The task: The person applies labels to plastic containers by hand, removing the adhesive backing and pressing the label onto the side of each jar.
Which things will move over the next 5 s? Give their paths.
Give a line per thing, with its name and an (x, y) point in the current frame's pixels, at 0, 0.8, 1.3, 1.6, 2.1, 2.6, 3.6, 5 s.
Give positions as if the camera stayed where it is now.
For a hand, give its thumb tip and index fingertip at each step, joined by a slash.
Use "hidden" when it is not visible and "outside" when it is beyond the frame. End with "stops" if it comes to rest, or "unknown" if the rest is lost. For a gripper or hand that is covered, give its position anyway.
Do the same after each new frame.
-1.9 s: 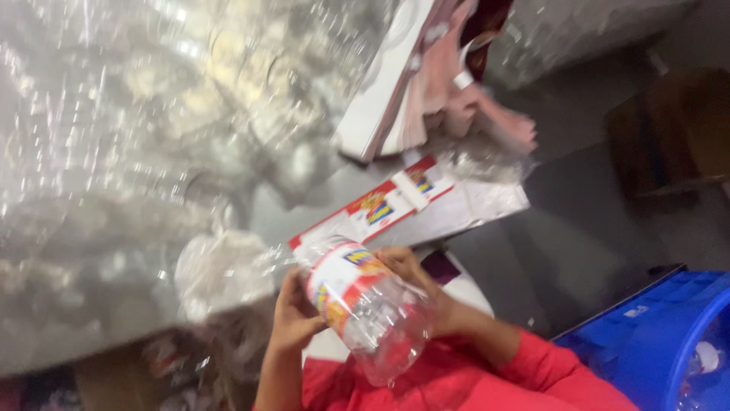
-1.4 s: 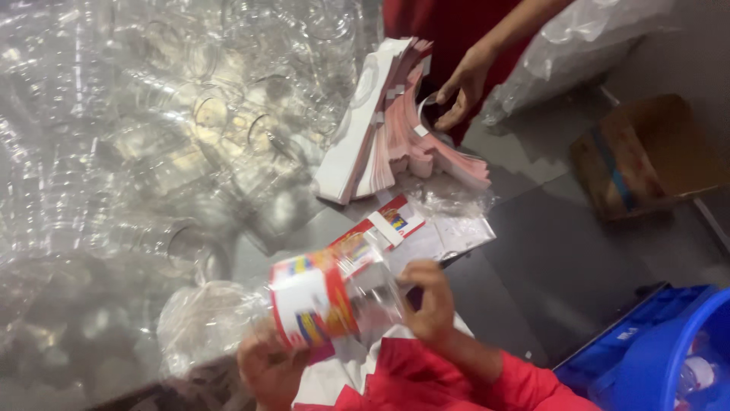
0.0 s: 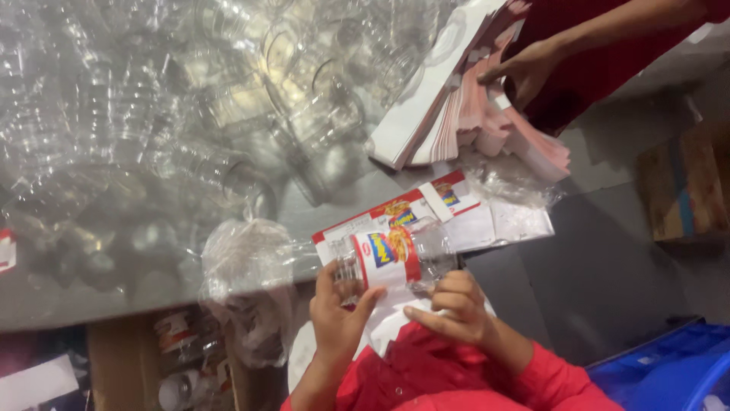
clear plastic jar with label: (391, 259) (347, 264) hidden hidden hidden outside stops
red and white Nibbles label: hidden hidden (357, 229) (353, 235) (365, 269) (380, 307) (408, 280) (413, 303)
left hand: (375, 289)/(344, 262) (341, 292)/(316, 269) (220, 329)/(185, 315) (333, 266)/(322, 221) (229, 265)/(224, 270) (377, 299)/(375, 280) (311, 293)/(317, 301) (355, 302)/(361, 306)
right hand: (411, 313)/(408, 308) (382, 256)/(378, 234) (375, 250)/(371, 232) (378, 245)/(377, 236) (391, 244)/(409, 212) (394, 305)/(388, 289) (430, 272)/(424, 263) (424, 289)/(412, 278)

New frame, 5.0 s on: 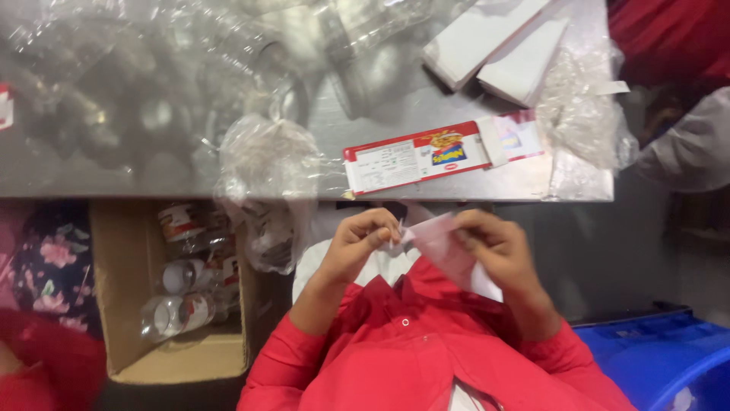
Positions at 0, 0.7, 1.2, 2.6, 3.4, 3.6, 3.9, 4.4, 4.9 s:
clear plastic jar: (382, 23) (382, 23) (382, 23) (454, 297) (423, 171) (425, 184) (427, 203) (306, 210) (220, 314)
red and white Nibbles label: (451, 251) (470, 250) (491, 254) (445, 288) (413, 172) (419, 185) (426, 199) (316, 209) (164, 304)
red and white Nibbles label: hidden hidden hidden hidden hidden hidden (429, 153) (429, 153) (414, 147)
left hand: (390, 235)/(395, 241) (327, 221)/(326, 201) (382, 95)/(341, 58) (404, 290)/(423, 247) (401, 212)/(370, 178) (404, 214)/(385, 192) (391, 193)/(395, 188) (295, 230)/(278, 203) (278, 212)/(226, 182)
right hand: (463, 239)/(454, 225) (480, 219)/(476, 199) (499, 242)/(502, 227) (448, 273)/(438, 260) (436, 245)/(450, 225) (427, 265)/(442, 245) (431, 234)/(448, 226) (403, 205)/(410, 177) (429, 167)/(426, 164)

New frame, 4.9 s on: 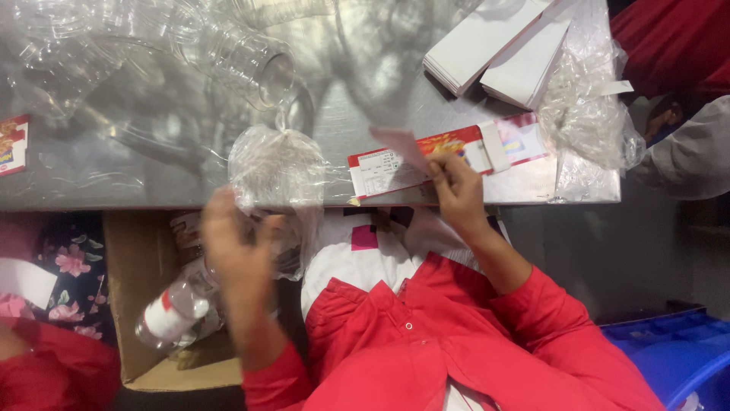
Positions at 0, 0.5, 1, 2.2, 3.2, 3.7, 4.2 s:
red and white Nibbles label: (411, 151) (397, 203) (402, 199) (408, 259) (400, 234) (415, 234) (521, 204)
left hand: (280, 220)/(228, 193) (414, 240)/(407, 225) (404, 229)/(401, 221) (409, 244)/(408, 223) (399, 257)/(394, 226) (404, 243)/(397, 231) (376, 183)/(368, 167)
right hand: (427, 169)/(424, 167) (419, 252)/(417, 236) (420, 241)/(418, 232) (426, 257)/(421, 244) (426, 227)/(425, 214) (435, 239)/(428, 232) (541, 186)/(538, 177)

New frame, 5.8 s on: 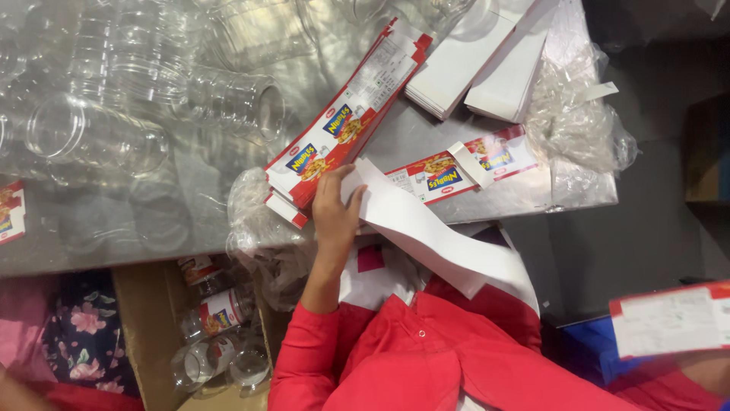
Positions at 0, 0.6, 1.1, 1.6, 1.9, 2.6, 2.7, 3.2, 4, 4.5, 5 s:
clear plastic jar: hidden hidden hidden hidden hidden (212, 102) (359, 237) (487, 322) (489, 282) (466, 177) (476, 188)
red and white Nibbles label: (671, 322) (598, 312) (496, 313) (495, 312) (534, 254) outside outside (464, 319) (461, 252) (445, 177) (459, 185)
red and white Nibbles label: (428, 234) (417, 228) (422, 220) stops
left hand: (365, 186)/(351, 165) (361, 181)/(358, 163) (463, 274)/(484, 244) (454, 290)/(469, 254) (383, 216)/(355, 160) (136, 163)/(140, 142) (298, 203)/(299, 194) (408, 326)/(443, 264) (415, 279)/(416, 216) (438, 219)/(402, 191) (444, 206)/(423, 167)
right hand: (704, 261)/(709, 247) (594, 267)/(589, 259) (486, 283)/(466, 272) (490, 306)/(460, 255) (531, 256)/(535, 240) outside outside (478, 308)/(468, 292) (505, 285)/(491, 250) (466, 249)/(484, 236) (465, 219)/(473, 214)

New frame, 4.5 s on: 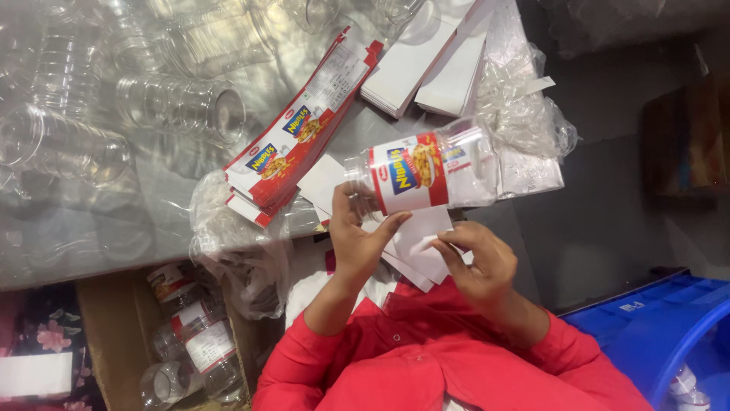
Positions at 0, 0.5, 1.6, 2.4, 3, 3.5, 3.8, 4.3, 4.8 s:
clear plastic jar: (422, 171) (432, 181) (400, 197) (164, 280) stops
red and white Nibbles label: (408, 175) (424, 182) (398, 194) (130, 307) hidden hidden hidden hidden hidden
red and white Nibbles label: (371, 223) (371, 223) (371, 223) (350, 224) (408, 270) (380, 271) (390, 262) (415, 252) (494, 209)
left hand: (406, 217)/(370, 191) (413, 203)/(392, 168) (381, 209)/(371, 179) (390, 281)/(380, 262) (394, 287)/(395, 269) (383, 258)/(377, 238) (398, 259)/(392, 239) (362, 266)/(360, 242) (388, 256)/(390, 247)
right hand: (435, 244)/(451, 230) (431, 215)/(437, 208) (465, 192)/(473, 161) (400, 243)/(390, 232) (453, 283)/(435, 265) (410, 269)/(402, 250) (410, 261)/(404, 249) (439, 237)/(434, 227) (630, 203)/(667, 190)

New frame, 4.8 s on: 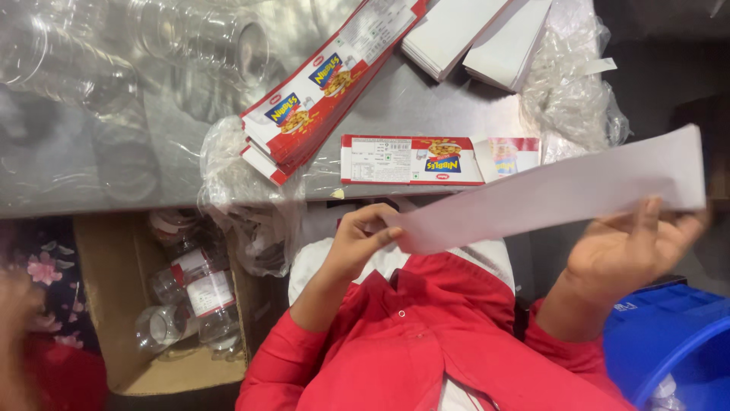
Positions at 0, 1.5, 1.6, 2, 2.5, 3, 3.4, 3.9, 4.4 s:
clear plastic jar: (205, 42) (205, 42) (205, 42) (205, 42) (224, 48) (426, 285) (432, 295) (419, 245) (413, 157)
red and white Nibbles label: (547, 194) (430, 253) (396, 265) (404, 216) (459, 368) (443, 271) (440, 284) (398, 219) (401, 159)
left hand: (400, 233)/(402, 224) (278, 236)/(277, 230) (357, 262)/(346, 246) (371, 208)/(357, 188) (224, 62)/(161, 31) (374, 270)/(394, 234) (374, 295)/(401, 238) (357, 247)/(355, 186) (389, 194)/(354, 160)
right hand: (668, 207)/(709, 199) (452, 224)/(434, 213) (422, 232)/(401, 223) (467, 223)/(464, 206) (502, 357)/(477, 344) (470, 246)/(461, 230) (445, 262)/(432, 247) (450, 283)/(441, 203) (422, 233)/(431, 215)

